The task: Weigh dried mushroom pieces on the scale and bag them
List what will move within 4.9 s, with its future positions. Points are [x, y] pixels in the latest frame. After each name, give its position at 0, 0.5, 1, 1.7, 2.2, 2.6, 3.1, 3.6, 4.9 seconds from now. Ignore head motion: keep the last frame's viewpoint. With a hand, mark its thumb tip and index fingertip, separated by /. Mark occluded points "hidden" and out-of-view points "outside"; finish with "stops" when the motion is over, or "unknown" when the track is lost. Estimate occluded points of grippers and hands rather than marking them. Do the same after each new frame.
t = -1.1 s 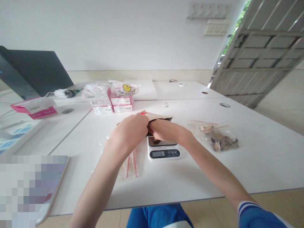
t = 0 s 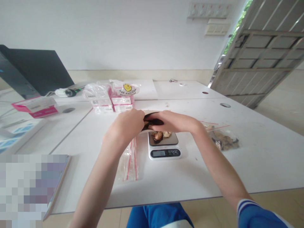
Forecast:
brown kraft paper pouch: [149, 120] [136, 116] stops
handful of dark dried mushroom pieces: hidden [177, 128] [170, 135] [169, 136] [169, 136] [169, 136] [169, 136] [169, 136] hidden
dark dried mushroom piece: hidden hidden hidden [182, 132] [178, 133] [190, 138] [191, 140] hidden [185, 140]
left hand: [137, 121]/[139, 123] [119, 109]/[123, 116] [124, 109]/[124, 113] [125, 108]/[123, 113] [123, 109]/[123, 114] [123, 109]/[124, 113] [125, 108]/[124, 114] stops
right hand: [150, 128]/[144, 126] [174, 136]/[167, 127] [168, 143]/[167, 132] [177, 132]/[177, 127] [171, 134]/[174, 128] [185, 138]/[185, 135] [186, 140]/[185, 137] [175, 142]/[171, 136] [189, 146]/[183, 141]

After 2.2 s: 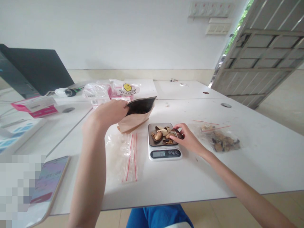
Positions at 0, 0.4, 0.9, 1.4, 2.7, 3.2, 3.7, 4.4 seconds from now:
brown kraft paper pouch: [136, 115] [137, 115] [137, 115] [137, 115] [137, 115] [136, 115] [135, 113] [133, 107]
dark dried mushroom piece: [179, 134] [190, 139] [191, 140] hidden [186, 141] [168, 125] stops
right hand: [171, 135]/[174, 128] [185, 138]/[186, 136] [187, 140]/[186, 137] [176, 142]/[171, 136] [190, 146]/[183, 141] [172, 127]/[166, 124] [188, 131]/[182, 128] [188, 139]/[182, 137]

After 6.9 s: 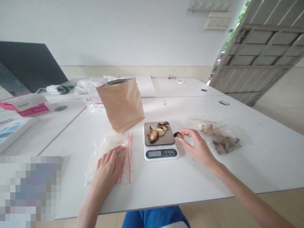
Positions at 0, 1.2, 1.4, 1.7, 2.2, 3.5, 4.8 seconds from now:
clear zip bag with red seal: [116, 157] [135, 131] [133, 129] [129, 126] [128, 132] [118, 158] [132, 131]
dark-edged dried mushroom slice: [179, 135] [169, 136] stops
dark-edged dried mushroom slice: hidden hidden hidden hidden hidden [158, 114] [186, 142]
left hand: [122, 157]/[124, 150] [131, 133]/[128, 128] [120, 124]/[118, 128] [116, 123]/[114, 125] [117, 129]/[115, 129] [121, 139]/[119, 141] [121, 120]/[126, 121]
right hand: [180, 138]/[179, 133] [145, 133]/[149, 131] [150, 124]/[153, 124] [159, 114]/[156, 118] [160, 135]/[156, 131] [156, 114]/[156, 112] [147, 125]/[149, 122]

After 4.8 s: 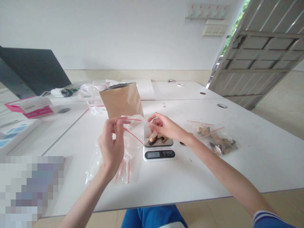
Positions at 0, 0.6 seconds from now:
clear zip bag with red seal: [133, 132] [124, 138]
left hand: [122, 122]/[127, 123] [115, 125]/[114, 126]
right hand: [146, 126]/[148, 124] [188, 135]/[183, 135]

